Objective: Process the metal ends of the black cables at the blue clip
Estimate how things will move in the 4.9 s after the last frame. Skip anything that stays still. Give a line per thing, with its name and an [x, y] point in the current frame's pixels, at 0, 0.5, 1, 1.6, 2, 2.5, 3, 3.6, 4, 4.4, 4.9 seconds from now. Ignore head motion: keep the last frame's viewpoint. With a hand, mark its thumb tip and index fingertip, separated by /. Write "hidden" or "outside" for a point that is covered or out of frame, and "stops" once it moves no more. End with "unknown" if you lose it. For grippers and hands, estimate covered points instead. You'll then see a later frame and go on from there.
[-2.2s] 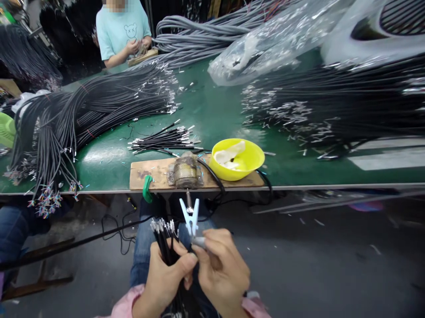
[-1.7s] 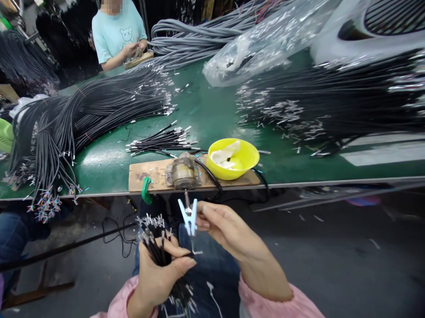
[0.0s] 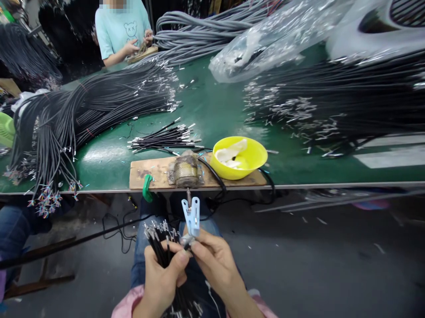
bundle of short black cables with metal ends: [170, 265] [175, 267] [164, 262] [166, 251] [170, 263] [172, 264] [167, 266] [167, 263] [164, 260] [163, 249] [163, 258]
left hand: [183, 248]/[183, 257] [194, 255]/[185, 256] [190, 252]/[188, 254] [186, 240]/[186, 247] [189, 253]/[201, 258] [192, 266]/[190, 280] [180, 250]/[185, 265] [188, 254]/[186, 257] [196, 256]/[188, 261] [189, 243]/[187, 248] [186, 249]/[191, 248]
right hand: [187, 239]/[179, 243] [195, 237]/[195, 247] [198, 220]/[192, 224] [201, 199]/[182, 205] [194, 246]/[197, 254] [181, 244]/[181, 252] [187, 242]/[178, 250] [193, 243]/[189, 251] [193, 226]/[194, 239] [193, 202]/[176, 210] [202, 227]/[204, 239]

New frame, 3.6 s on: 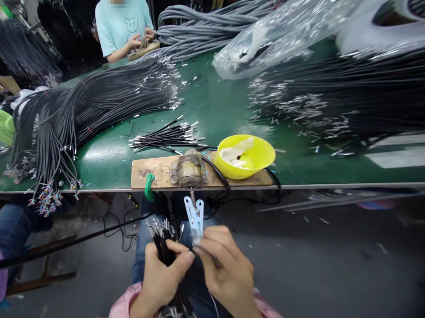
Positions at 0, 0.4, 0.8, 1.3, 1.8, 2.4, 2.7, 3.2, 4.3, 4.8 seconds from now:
bundle of short black cables with metal ends: [169, 263] [166, 260] [165, 249] [165, 258] [169, 266] [171, 265] [172, 266] [174, 266] [162, 254] [166, 254]
left hand: [191, 254]/[189, 257] [199, 257]/[191, 261] [192, 244]/[189, 248] [188, 249]/[193, 248] [187, 259]/[181, 256] [183, 251]/[182, 262] [199, 268]/[190, 277] [193, 257]/[186, 265] [190, 249]/[187, 251] [191, 249]/[189, 252]
right hand: [196, 243]/[191, 251] [196, 226]/[196, 240] [196, 202]/[178, 210] [205, 227]/[207, 240] [193, 238]/[198, 257] [195, 237]/[186, 237] [190, 233]/[208, 256] [195, 241]/[194, 246] [199, 199]/[179, 209] [212, 202]/[192, 209]

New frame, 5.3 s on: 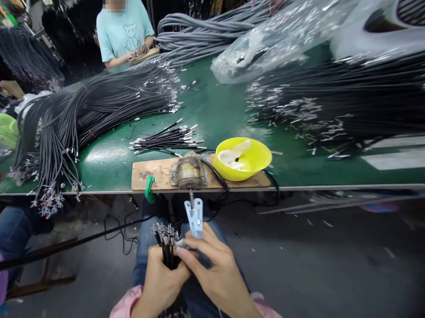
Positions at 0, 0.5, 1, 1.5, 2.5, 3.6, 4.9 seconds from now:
bundle of short black cables with metal ends: [170, 265] [170, 265] [174, 266] [165, 263] [166, 251] [172, 263] [165, 265]
left hand: [194, 255]/[196, 263] [182, 247]/[184, 260] [193, 256]/[186, 265] [190, 259]/[188, 261] [189, 243]/[190, 250] [185, 250]/[190, 266] [183, 250]/[189, 254]
right hand: [180, 245]/[179, 251] [189, 240]/[179, 247] [198, 241]/[197, 253] [196, 214]/[202, 227] [202, 192]/[189, 212] [195, 240]/[183, 243] [193, 237]/[187, 228]

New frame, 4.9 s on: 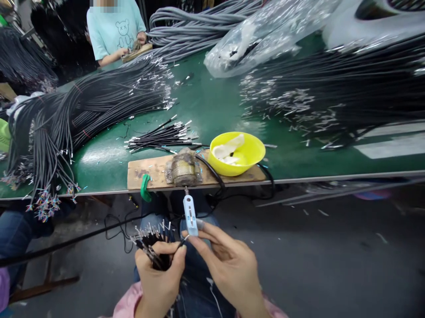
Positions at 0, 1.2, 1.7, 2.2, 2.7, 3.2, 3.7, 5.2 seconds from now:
bundle of short black cables with metal ends: [162, 264] [163, 259] [161, 248] [166, 260] [165, 264] [170, 266] [172, 265] [158, 254]
left hand: [180, 247]/[185, 252] [189, 259]/[185, 257] [186, 239]/[186, 244] [185, 248]/[196, 247] [178, 250]/[175, 256] [181, 249]/[185, 262] [182, 249]/[184, 262] [180, 244]/[183, 246]
right hand: [188, 234]/[183, 225] [191, 216]/[195, 231] [192, 198]/[181, 211] [199, 236]/[202, 243] [195, 234]/[199, 256] [187, 241]/[184, 254] [188, 240]/[189, 248] [189, 199]/[178, 210]

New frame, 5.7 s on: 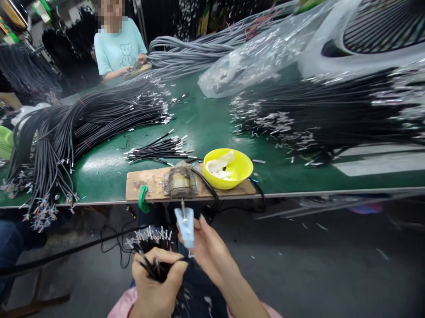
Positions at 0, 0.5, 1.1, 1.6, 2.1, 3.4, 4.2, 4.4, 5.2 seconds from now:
bundle of short black cables with metal ends: [159, 269] [168, 280] [167, 279] [169, 280] [165, 277] [163, 276] [160, 267] [161, 274] [168, 279]
left hand: [181, 257]/[184, 265] [189, 263]/[197, 281] [174, 257]/[181, 277] [190, 266]/[184, 287] [183, 259]/[184, 272] [189, 269]/[187, 273] [183, 259]/[184, 265] [180, 256]/[186, 250] [178, 256]/[181, 278]
right hand: [198, 214]/[183, 221] [181, 258]/[181, 266] [184, 249]/[174, 255] [192, 253]/[191, 262] [197, 247]/[191, 233] [189, 251]/[187, 257] [203, 213]/[189, 224] [205, 241]/[209, 257] [191, 254]/[182, 254]

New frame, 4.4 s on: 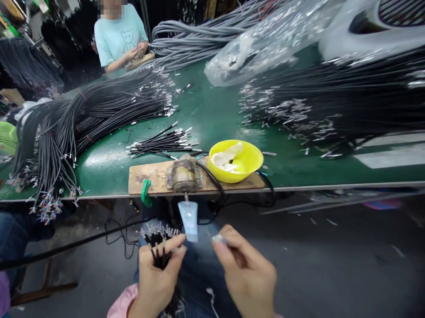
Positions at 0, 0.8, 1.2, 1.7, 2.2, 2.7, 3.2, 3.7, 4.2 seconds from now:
bundle of short black cables with metal ends: [163, 266] [170, 271] [173, 272] [164, 267] [162, 257] [165, 267] [168, 270] [169, 269] [163, 261]
left hand: [182, 249]/[189, 243] [181, 249]/[184, 270] [195, 262]/[191, 277] [190, 261]/[192, 263] [184, 246]/[186, 251] [184, 255]/[195, 253] [182, 252]/[187, 268] [193, 262]/[190, 269] [190, 255]/[190, 260]
right hand: [208, 234]/[212, 251] [194, 247]/[185, 247] [196, 243]/[193, 252] [193, 239]/[188, 239] [188, 203]/[184, 217] [205, 239]/[213, 258] [194, 246]/[189, 260] [193, 242]/[195, 256] [191, 242]/[184, 237]

